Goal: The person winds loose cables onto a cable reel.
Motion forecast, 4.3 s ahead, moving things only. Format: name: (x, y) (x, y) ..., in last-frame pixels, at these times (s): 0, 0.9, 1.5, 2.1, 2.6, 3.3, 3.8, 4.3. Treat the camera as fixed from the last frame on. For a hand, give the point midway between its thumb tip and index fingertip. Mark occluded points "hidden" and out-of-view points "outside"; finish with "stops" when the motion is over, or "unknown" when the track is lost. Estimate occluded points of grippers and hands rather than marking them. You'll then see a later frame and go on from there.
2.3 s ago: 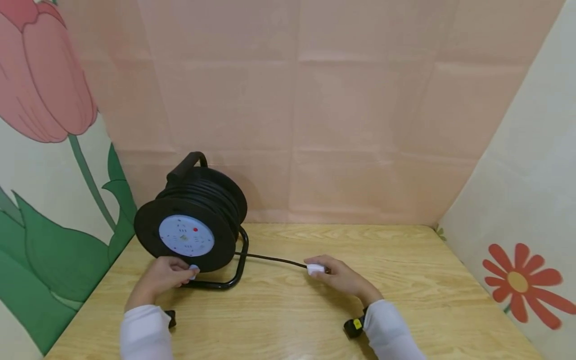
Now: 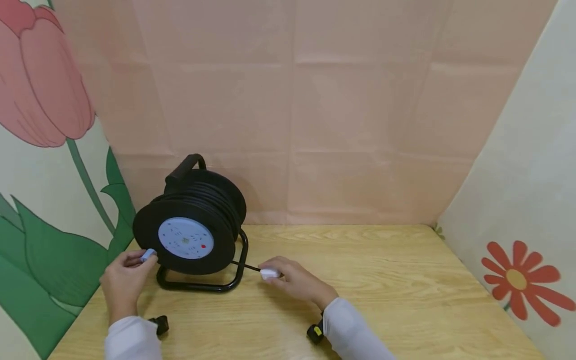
black cable with white plug: (268, 273) (255, 280) (251, 272) (250, 262) (240, 254) hidden hidden hidden
left hand: (165, 253) (159, 243) (156, 238) (154, 234) (152, 227) (157, 217) (171, 212) unknown
right hand: (278, 274) (266, 278) (269, 272) (299, 262) (330, 258) (354, 256) (361, 254) unknown

